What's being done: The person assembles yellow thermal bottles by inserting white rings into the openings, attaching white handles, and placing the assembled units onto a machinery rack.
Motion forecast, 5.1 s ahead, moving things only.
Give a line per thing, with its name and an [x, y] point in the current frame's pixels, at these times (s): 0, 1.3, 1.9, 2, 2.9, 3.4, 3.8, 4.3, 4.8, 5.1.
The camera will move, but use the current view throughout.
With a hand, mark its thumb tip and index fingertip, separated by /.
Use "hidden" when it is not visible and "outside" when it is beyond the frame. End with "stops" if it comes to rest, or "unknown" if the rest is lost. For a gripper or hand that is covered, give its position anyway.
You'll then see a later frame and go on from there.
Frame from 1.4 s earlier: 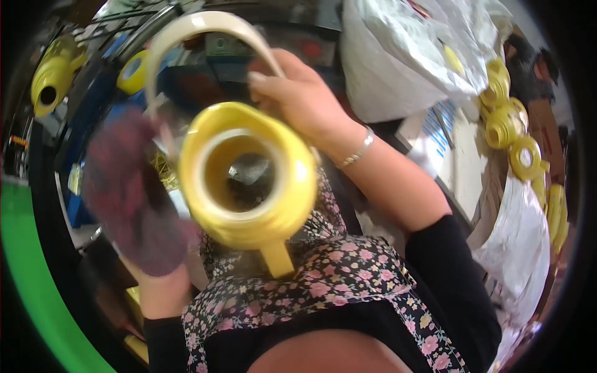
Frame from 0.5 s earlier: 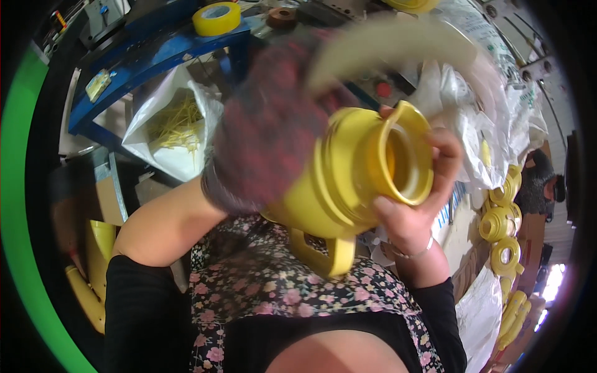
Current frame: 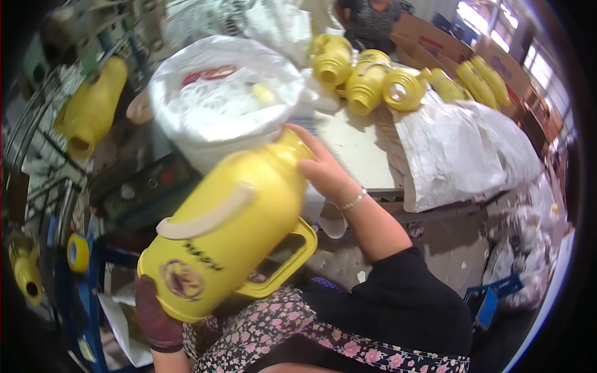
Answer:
yellow thermos shell: [229, 228] hidden hidden hidden [350, 53] stops
yellow thermos shell: hidden outside outside outside [102, 274] [125, 340] [152, 371] [100, 313] [186, 314] [155, 311]
left hand: [144, 276]/[157, 255] outside outside outside [116, 366]/[108, 345] outside/[110, 368] outside/[136, 365] [105, 347]/[94, 341] [149, 348]/[136, 331] [200, 349]/[135, 290]
right hand: [302, 160]/[293, 126] [277, 135]/[274, 121] [240, 193]/[244, 188] [228, 231]/[227, 220] [177, 307]/[174, 299] [169, 323]/[137, 292] outside/[167, 361] [212, 113]/[211, 101] [243, 91]/[247, 94] [158, 153]/[155, 158]

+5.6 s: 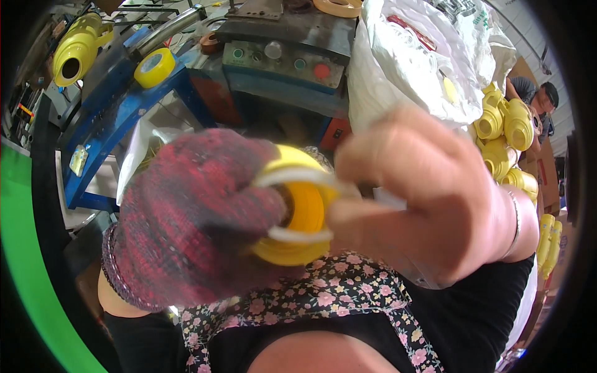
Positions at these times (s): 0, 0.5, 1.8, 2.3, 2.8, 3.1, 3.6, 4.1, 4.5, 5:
yellow thermos shell: [291, 205] [298, 210] [305, 222] [285, 207] [344, 134] [335, 145] [223, 158] [224, 43] [77, 58] [76, 45]
yellow thermos shell: [78, 48] [78, 48] [78, 48] [78, 48] [78, 48] [78, 48] [78, 48] [80, 50] [75, 197] [108, 211]
white sealing ring: [300, 205] [320, 214] hidden [231, 219] hidden hidden hidden hidden hidden [87, 56]
blue and white barcode sticker: hidden hidden hidden hidden [428, 173] [366, 144] [160, 110] hidden hidden hidden
left hand: [280, 261]/[303, 205] [282, 267]/[298, 221] [289, 271]/[310, 241] [230, 180]/[233, 154] [322, 188]/[336, 182] [347, 234]/[355, 226] [252, 128]/[266, 103] [100, 81]/[88, 72] [66, 271]/[56, 269] [84, 267]/[80, 257]
right hand: [362, 217]/[351, 198] [358, 246]/[363, 213] [342, 253]/[360, 243] [445, 172]/[447, 165] [426, 178]/[429, 174] [377, 141]/[372, 141] [329, 202]/[333, 146] [345, 106]/[333, 85] [121, 54]/[139, 45] [92, 46]/[104, 40]

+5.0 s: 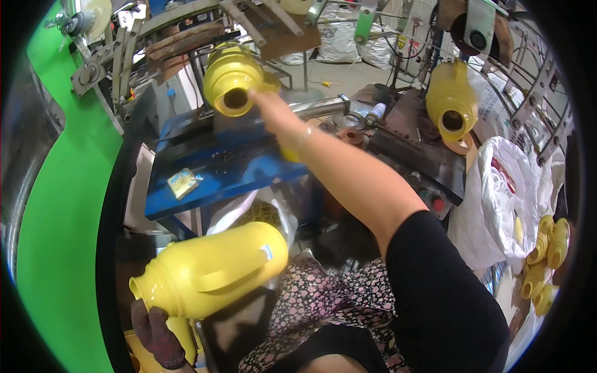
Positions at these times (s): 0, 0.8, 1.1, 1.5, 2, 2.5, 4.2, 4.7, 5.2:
yellow thermos shell: [213, 270] [453, 267] [523, 286] [494, 267] [489, 268] [482, 261] [430, 88] stops
yellow thermos shell: [451, 101] [451, 101] [455, 102] [458, 104] [456, 102] [457, 99] [349, 285] [358, 275] [417, 292]
bunch of cream curved handles: hidden hidden hidden hidden hidden hidden hidden [519, 325] [507, 320]
left hand: [157, 309]/[154, 297] [454, 147]/[446, 129] [453, 132]/[438, 120] [461, 111]/[449, 120] [449, 95]/[444, 113] [449, 97]/[445, 108] [264, 285]/[281, 264] [324, 240]/[327, 206] [400, 283]/[408, 267]
right hand: [248, 93]/[254, 91] [480, 332]/[478, 316] [493, 343]/[491, 323] [480, 335]/[475, 315] [479, 338]/[475, 317] [480, 336]/[472, 317] [446, 237]/[437, 230] [511, 342]/[514, 342] [517, 299]/[525, 293]

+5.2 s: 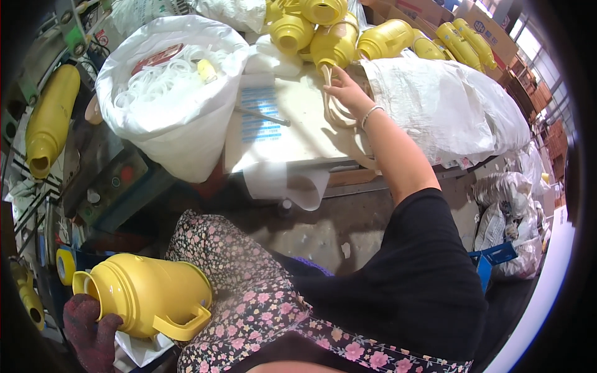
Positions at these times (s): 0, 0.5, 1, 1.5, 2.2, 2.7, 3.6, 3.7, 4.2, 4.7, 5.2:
yellow thermos shell: [145, 295] [144, 306] [138, 307] [122, 303] [129, 305] [120, 314] [387, 7] [324, 22] [330, 21] [338, 20] [346, 20]
yellow thermos shell: hidden hidden hidden hidden hidden hidden hidden hidden outside outside [138, 370]
cream curved carry handle: hidden [342, 145] outside [58, 216] [64, 240] [47, 228] [359, 6] hidden hidden hidden hidden
bunch of cream curved handles: [345, 112] [341, 112] [331, 121] stops
left hand: [111, 326]/[99, 316] [111, 337]/[102, 326] [112, 347]/[95, 326] [36, 274]/[37, 252] [99, 295]/[99, 283] [92, 303]/[87, 290] [139, 327]/[133, 319] [169, 358]/[163, 355] outside outside outside
right hand: [328, 87]/[334, 71] [354, 163]/[351, 146] [296, 6]/[300, 23] [59, 237]/[52, 199] [118, 237]/[118, 244] [113, 230]/[110, 233] [402, 52]/[389, 48] [366, 29]/[355, 28] [200, 80]/[199, 78] [173, 164]/[174, 165] [141, 315]/[143, 314]

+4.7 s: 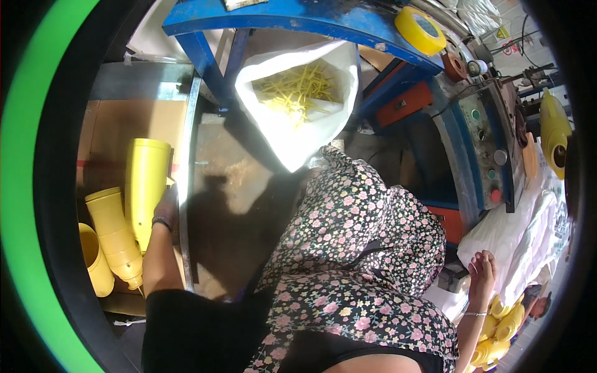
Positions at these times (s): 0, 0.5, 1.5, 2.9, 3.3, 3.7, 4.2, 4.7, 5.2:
yellow thermos shell: [147, 191] [402, 227] [444, 279] [382, 79] [411, 245] [515, 333] [506, 323] [503, 322] [489, 346]
white sealing ring: hidden hidden hidden hidden hidden [492, 306] [486, 303] [472, 310] [432, 266]
left hand: [169, 194]/[165, 188] [281, 240]/[275, 202] [337, 176]/[341, 128] [309, 68]/[304, 36] [367, 211]/[383, 159] [449, 334]/[499, 306] [450, 316]/[481, 301] [441, 319]/[467, 311] [455, 323]/[488, 304]
right hand: [486, 258]/[483, 252] [424, 213]/[405, 193] [433, 317]/[449, 288] [506, 256]/[511, 250] [506, 254]/[508, 257] [482, 326]/[487, 317] [483, 325]/[490, 321] [470, 332]/[478, 327] [469, 330]/[469, 316]

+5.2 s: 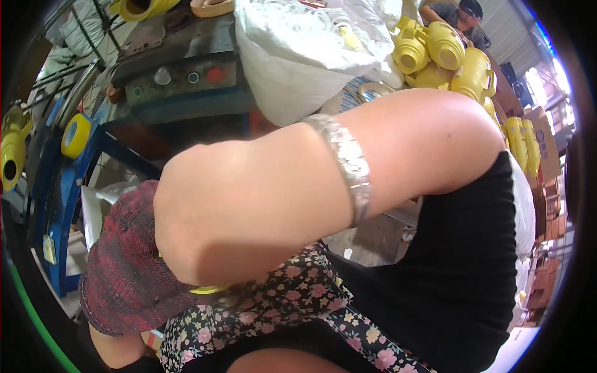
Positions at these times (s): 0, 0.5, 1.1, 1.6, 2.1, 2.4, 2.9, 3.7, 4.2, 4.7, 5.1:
yellow thermos shell: [14, 149] [14, 149] [14, 149] [14, 149] [14, 149] [14, 149] [10, 158] [94, 291] [197, 104] [312, 73] [156, 26]
yellow thermos shell: [145, 7] [145, 7] [145, 7] [145, 7] [145, 7] [145, 7] [145, 7] [145, 7] [145, 7] [106, 65] [112, 247]
yellow thermos shell: [201, 284] [193, 230] [211, 174] [233, 141] [197, 157] [117, 198] [107, 131] hidden hidden hidden hidden
white sealing ring: [166, 251] [153, 254] [221, 216] hidden hidden hidden hidden [18, 154] hidden hidden hidden
blue and white barcode sticker: hidden hidden hidden hidden hidden hidden hidden [98, 247] [155, 167] [266, 73] hidden
blue and white barcode sticker: hidden hidden hidden [347, 135] [215, 142] [79, 188] hidden hidden hidden hidden hidden
left hand: [199, 274]/[181, 220] [147, 261]/[119, 230] [129, 178]/[124, 154] [276, 213]/[282, 202] [285, 218]/[285, 206] [146, 185]/[145, 157] [31, 185]/[19, 181] [100, 345]/[95, 340] [44, 133]/[41, 107] [85, 152]/[73, 136] [92, 330]/[67, 306]
right hand: [224, 257]/[216, 239] [373, 114]/[376, 110] [346, 123]/[348, 118] [350, 136]/[349, 132] [213, 146]/[222, 134] [226, 207]/[202, 160] [191, 118]/[179, 115] [13, 143]/[22, 141] [310, 88]/[317, 47] [398, 167]/[373, 152] [152, 75]/[150, 84]

